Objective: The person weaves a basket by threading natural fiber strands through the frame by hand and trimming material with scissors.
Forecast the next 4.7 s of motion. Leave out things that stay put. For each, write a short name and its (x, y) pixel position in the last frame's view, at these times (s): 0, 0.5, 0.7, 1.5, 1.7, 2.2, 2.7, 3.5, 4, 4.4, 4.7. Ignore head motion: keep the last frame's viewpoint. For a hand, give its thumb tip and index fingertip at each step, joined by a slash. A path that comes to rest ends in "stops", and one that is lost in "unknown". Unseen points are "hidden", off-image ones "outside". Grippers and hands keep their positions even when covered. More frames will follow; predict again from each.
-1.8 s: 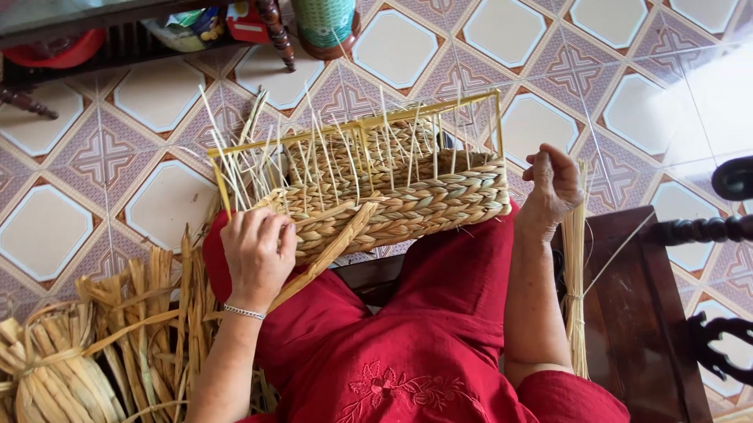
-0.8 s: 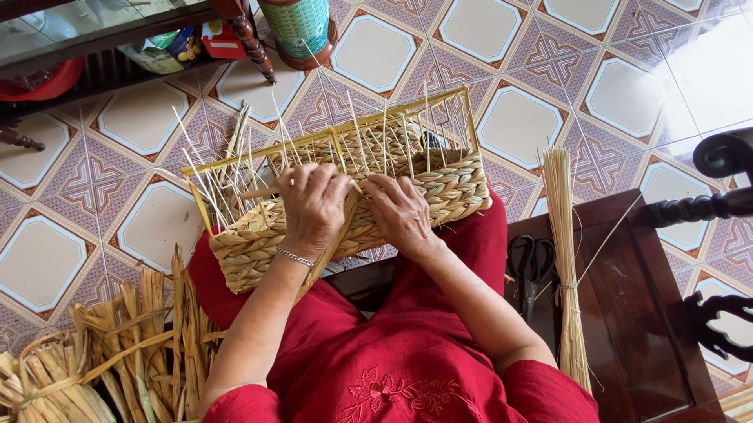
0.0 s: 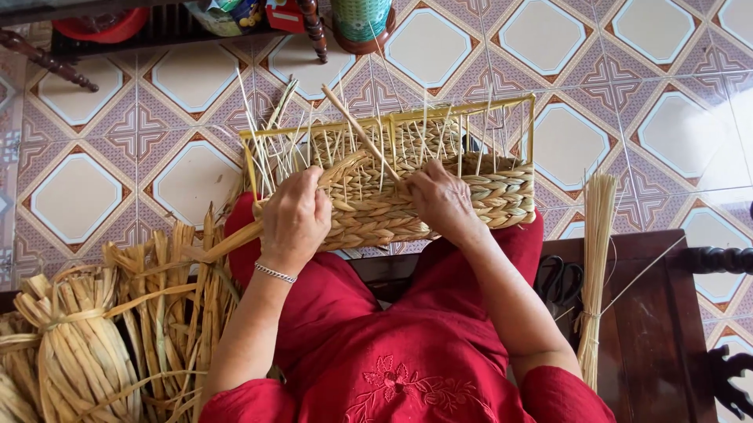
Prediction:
woven basket with yellow wire frame: (391, 186) (384, 188) (389, 184) (388, 185) (388, 182) (389, 182) (386, 183) (390, 184) (388, 186) (385, 164) (382, 148)
wide tan fiber strip: (261, 223) (137, 355) (145, 355) hidden hidden hidden hidden hidden hidden hidden hidden
left hand: (315, 187)/(319, 173) (175, 296)/(162, 298) (184, 309)/(169, 293) (399, 180)/(396, 177) (397, 209)/(395, 206) (389, 193)/(392, 180) (411, 166)/(416, 155) (444, 205)/(429, 201) (450, 192)/(430, 198) (405, 168)/(405, 164) (340, 161)/(345, 155)
right hand: (412, 184)/(411, 184) (425, 177)/(420, 175) (427, 184)/(419, 178) (422, 189)/(418, 172) (425, 184)/(423, 171) (421, 182)/(422, 173) (422, 181)/(429, 170) (460, 208)/(474, 198) (536, 211)/(555, 196) (564, 203)/(560, 187) (556, 186)/(541, 181)

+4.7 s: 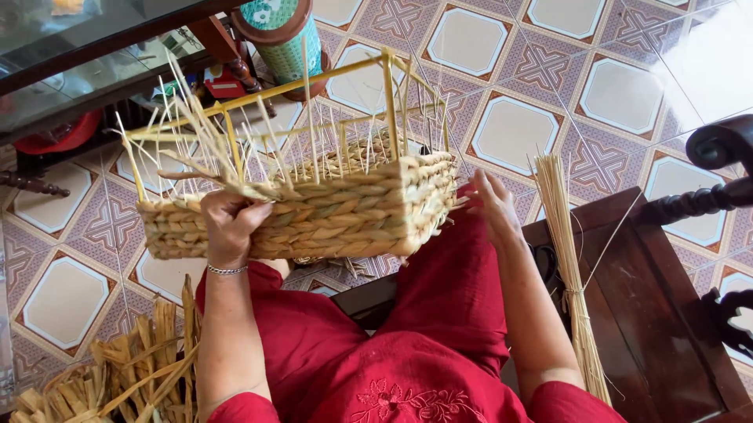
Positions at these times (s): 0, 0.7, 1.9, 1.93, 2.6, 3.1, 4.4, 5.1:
woven basket with yellow wire frame: (300, 182) (350, 213) (390, 222) (392, 222) (385, 225) (368, 220) (315, 235) (309, 243)
left hand: (262, 203)/(267, 197) (259, 205)/(256, 209) (294, 203)/(288, 195) (296, 203)/(289, 197) (236, 221)/(245, 221) (200, 222)/(196, 218) (247, 251)/(238, 238) (209, 255)/(203, 247)
right hand: (481, 174)/(474, 172) (465, 213)/(471, 200) (490, 264)/(495, 250) (493, 263)/(496, 249) (501, 261)/(509, 245) (303, 318)/(288, 313) (192, 262)/(195, 249) (179, 274)/(177, 254)

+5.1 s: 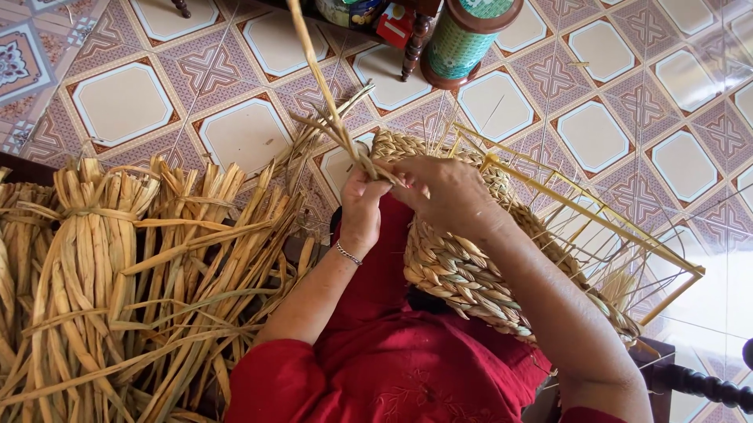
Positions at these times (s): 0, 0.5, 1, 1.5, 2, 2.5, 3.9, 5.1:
woven basket with yellow wire frame: (515, 249) (514, 246) (517, 250) (516, 252) (520, 248) (524, 253) (540, 271) (555, 279)
long greenish-tan fiber strand: hidden hidden hidden hidden hidden hidden (429, 380) (326, 306)
left hand: (386, 182)/(388, 172) (377, 180)/(379, 162) (413, 210)/(416, 181) (405, 204)/(409, 195) (402, 212)/(390, 195) (419, 205)/(422, 194) (447, 240)/(469, 225) (449, 261)/(470, 236)
right hand: (392, 189)/(395, 169) (410, 178)/(413, 174) (412, 179)/(407, 166) (391, 205)/(391, 187) (436, 222)/(423, 201) (439, 234)/(452, 224) (486, 310)/(472, 292) (488, 266)/(502, 258)

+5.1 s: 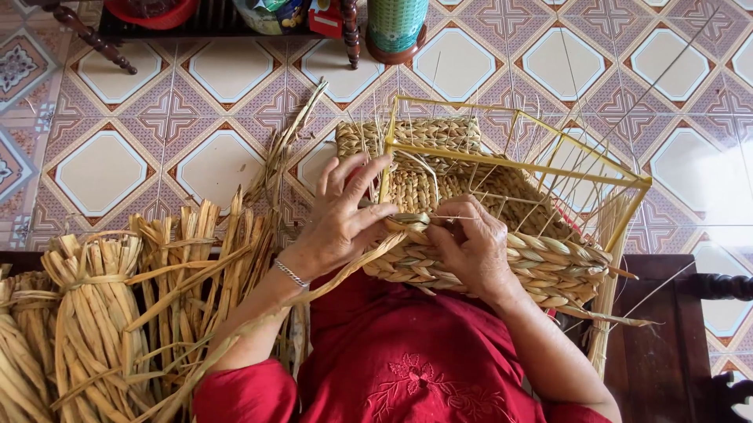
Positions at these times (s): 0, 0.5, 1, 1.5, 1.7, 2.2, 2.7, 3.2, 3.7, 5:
thin dried fiber strand: hidden hidden (472, 217) (676, 228) outside (652, 370) stops
long greenish-tan fiber strand: (277, 311) (328, 301) (307, 322) (342, 276) (346, 286) (318, 291) (285, 281) (296, 271) (558, 151) (503, 265)
left hand: (391, 232)/(398, 202) (371, 289)/(354, 276) (412, 309)/(415, 294) (401, 224)/(400, 214) (424, 242)/(436, 203) (407, 228)/(406, 212) (396, 227)/(404, 212) (432, 244)/(437, 217) (415, 218)/(405, 213) (473, 243)/(477, 224)
right hand: (432, 225)/(440, 213) (431, 233)/(441, 220) (524, 205)/(513, 189) unknown

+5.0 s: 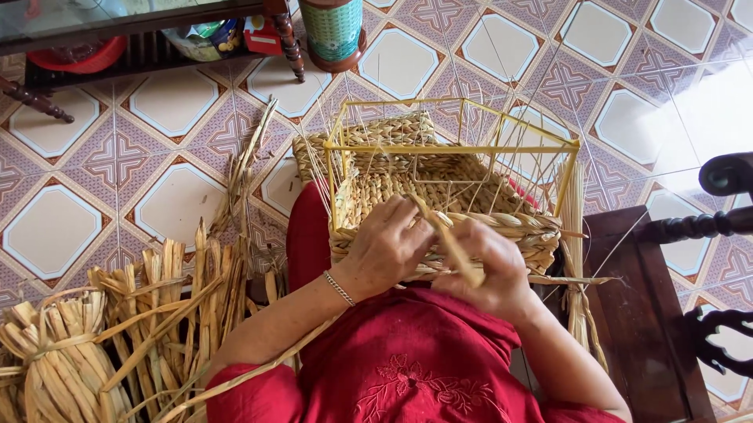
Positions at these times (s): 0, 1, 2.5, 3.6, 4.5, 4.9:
woven basket with yellow wire frame: (445, 197) (441, 196) (440, 197) (440, 197) (430, 198) (426, 194)
long greenish-tan fiber strand: (453, 247) (374, 323) (391, 348) (375, 321) (345, 314) (357, 325)
left hand: (427, 231)/(427, 212) (413, 245)/(410, 240) (410, 213)/(414, 200) (406, 194)/(411, 186) (392, 180)/(395, 179) (411, 232)/(440, 213)
right hand: (436, 280)/(455, 260) (436, 295)/(433, 275) (461, 231)/(455, 215) (573, 193)/(567, 197) (641, 242)/(622, 241) (701, 260)/(675, 247)

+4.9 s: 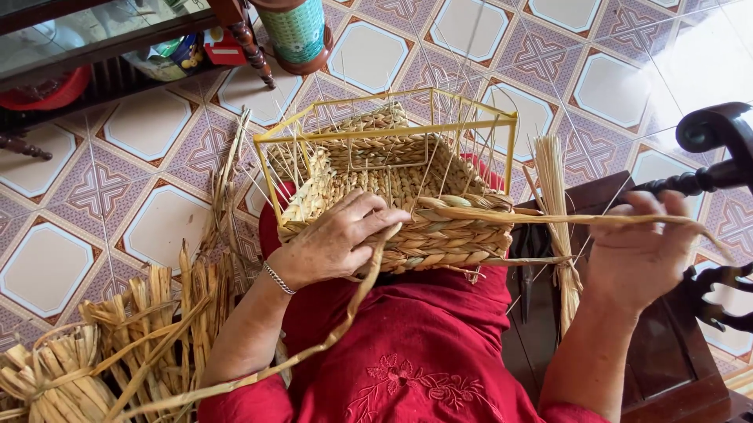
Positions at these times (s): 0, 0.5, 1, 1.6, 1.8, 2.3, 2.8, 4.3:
woven basket with yellow wire frame: (391, 194) (393, 191) (388, 194) (391, 196) (394, 194) (388, 195) (384, 193) (376, 199)
long greenish-tan fiber strand: (335, 335) (337, 146) (341, 129) (470, 154) (527, 132) (594, 219) (663, 264) (469, 161)
left hand: (382, 234)/(406, 211) (392, 151)/(398, 142) (436, 191)/(424, 163) (427, 233)/(411, 232) (451, 235)/(462, 216) (407, 199)/(406, 200) (377, 177)/(374, 175) (442, 203)/(433, 197)
right hand: (682, 224)/(654, 214) (475, 207)/(472, 192) (438, 192)/(438, 173) (524, 202)/(515, 198) (578, 186)/(560, 184) (709, 250)/(690, 250) (701, 289)/(673, 275) (506, 190)/(505, 187)

